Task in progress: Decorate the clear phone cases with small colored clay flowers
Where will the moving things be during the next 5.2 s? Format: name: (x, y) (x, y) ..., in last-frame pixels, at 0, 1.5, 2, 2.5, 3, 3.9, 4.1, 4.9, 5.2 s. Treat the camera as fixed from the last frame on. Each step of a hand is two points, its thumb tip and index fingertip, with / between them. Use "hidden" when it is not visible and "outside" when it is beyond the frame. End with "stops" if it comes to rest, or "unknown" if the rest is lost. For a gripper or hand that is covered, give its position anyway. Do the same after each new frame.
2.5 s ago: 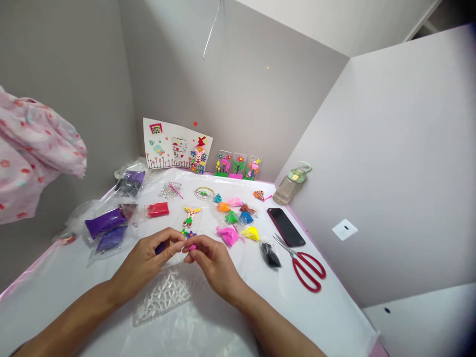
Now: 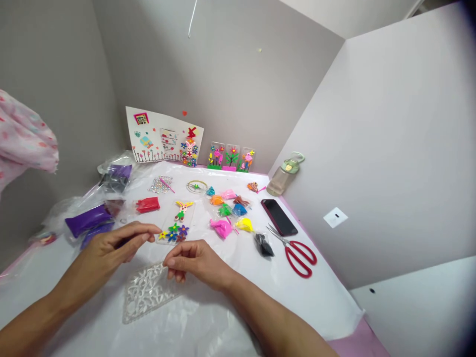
left hand: (147, 235)/(154, 231) (152, 267)/(151, 274) (155, 267)/(159, 273) (154, 264)/(159, 269) (154, 263)/(164, 264) (168, 268)/(167, 269) (166, 270)/(165, 273) (145, 265)/(156, 255) (147, 263)/(152, 258)

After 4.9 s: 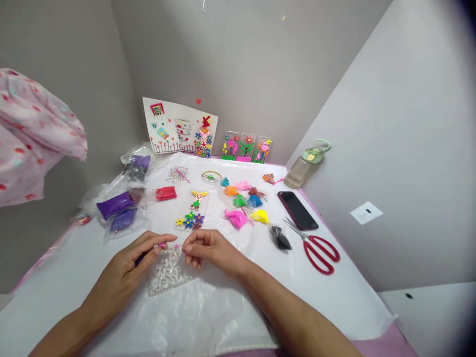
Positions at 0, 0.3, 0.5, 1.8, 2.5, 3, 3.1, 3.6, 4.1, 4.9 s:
small lump of purple clay: (139, 260) (137, 259) (138, 258) (140, 253) hidden hidden hidden hidden hidden (153, 262)
left hand: (165, 248)/(175, 239) (167, 247)/(171, 243) (166, 245)/(169, 242) (170, 244)/(169, 245) (171, 244)/(167, 254) (173, 248)/(171, 249) (174, 248)/(172, 251) (175, 249)/(174, 252) (170, 254)/(169, 255) (185, 256)/(184, 253)

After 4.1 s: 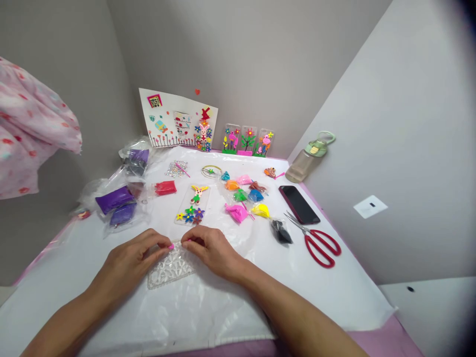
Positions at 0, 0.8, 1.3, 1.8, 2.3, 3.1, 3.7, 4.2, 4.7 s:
clear textured phone case: (172, 265) (172, 265) (172, 265) (172, 265) (172, 265) (172, 265) (176, 260) (177, 275) (183, 278)
small lump of pink clay: (182, 243) (180, 245) (181, 247) (179, 253) (179, 252) (179, 252) (192, 236) (191, 236) (185, 242)
small lump of purple clay: hidden (152, 256) (155, 258) (132, 256) (131, 257) (130, 258) (132, 282) (133, 275) (134, 268)
left hand: (169, 248)/(169, 249) (184, 249)/(183, 247) (183, 250)/(181, 252) (161, 243)/(165, 239) (163, 246)/(166, 243) (163, 246)/(159, 244) (165, 271)/(151, 284) (151, 261)/(145, 268) (166, 258)/(165, 256)
right hand: (184, 244)/(181, 248) (178, 245)/(186, 243) (178, 246)/(184, 247) (177, 256)/(179, 255) (177, 254)/(181, 255) (177, 255)/(181, 256) (193, 234)/(190, 235) (195, 239)/(192, 241) (189, 245)/(186, 247)

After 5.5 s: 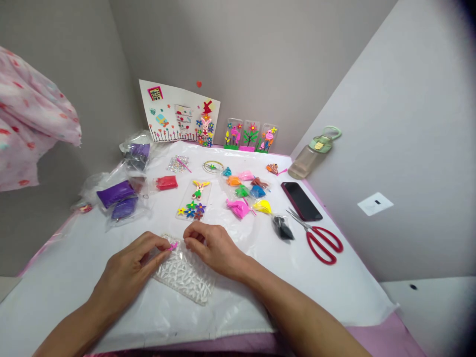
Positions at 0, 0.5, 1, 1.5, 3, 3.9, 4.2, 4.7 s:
clear textured phone case: (183, 271) (183, 271) (183, 271) (183, 271) (183, 271) (183, 271) (183, 270) (174, 286)
small lump of pink clay: (184, 239) (184, 240) (182, 243) (179, 250) (176, 251) (179, 249) (189, 237) (181, 257)
small lump of purple clay: (139, 260) (139, 261) (139, 263) hidden hidden (129, 263) (129, 264) hidden
left hand: (172, 252)/(168, 252) (172, 252)/(169, 252) (174, 253)/(171, 243) (178, 254)/(179, 254) (178, 253)/(178, 252) (162, 247)/(165, 242) (159, 250)/(167, 241) (146, 263)/(135, 283)
right hand: (188, 241)/(185, 244) (186, 242)/(183, 245) (179, 247)/(183, 246) (174, 253)/(184, 249) (173, 256)/(177, 255) (177, 252)/(179, 254) (191, 240)/(188, 245) (184, 262)/(183, 264)

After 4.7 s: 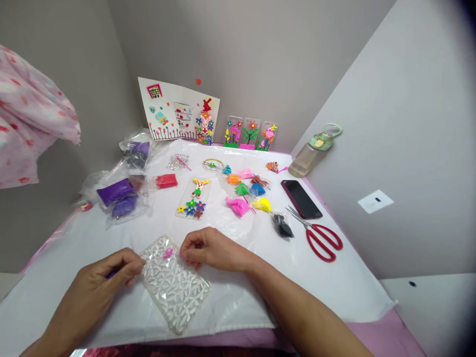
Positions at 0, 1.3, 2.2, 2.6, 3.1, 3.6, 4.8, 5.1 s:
small lump of pink clay: (181, 254) (178, 255) (175, 256) (173, 279) (176, 256) stops
left hand: (146, 260)/(136, 279) (163, 255)/(160, 257) (174, 261)/(176, 255) (163, 257)/(161, 258) (159, 257)/(167, 250) (158, 258)/(156, 263) (158, 256)/(161, 253) (163, 256)/(157, 258)
right hand: (184, 259)/(183, 261) (173, 258)/(178, 260) (171, 263)/(176, 264) (175, 281)/(173, 280) (174, 259)/(177, 262) (175, 258)/(177, 258) stops

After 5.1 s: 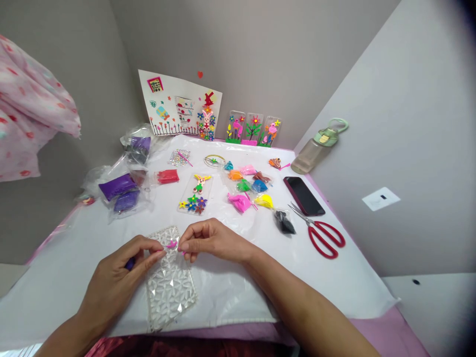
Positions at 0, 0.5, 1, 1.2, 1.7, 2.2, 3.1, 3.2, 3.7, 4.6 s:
small lump of purple clay: (130, 264) (130, 263) (134, 266) hidden hidden hidden (143, 268) (143, 270) hidden hidden
left hand: (164, 251)/(159, 253) (162, 251)/(161, 251) (166, 254)/(166, 248) (168, 254)/(168, 251) (170, 253)/(169, 251) (166, 255)/(166, 252) (177, 259)/(179, 243) (178, 259)/(181, 246) (173, 257)/(176, 251) (143, 240)/(149, 233)
right hand: (177, 250)/(180, 253) (177, 251)/(179, 253) (177, 250)/(180, 253) (176, 251)/(180, 253) (175, 257)/(179, 254) (178, 244)/(181, 247) (173, 256)/(178, 252) (172, 255)/(179, 250) (175, 252)/(179, 247) (175, 242)/(181, 244)

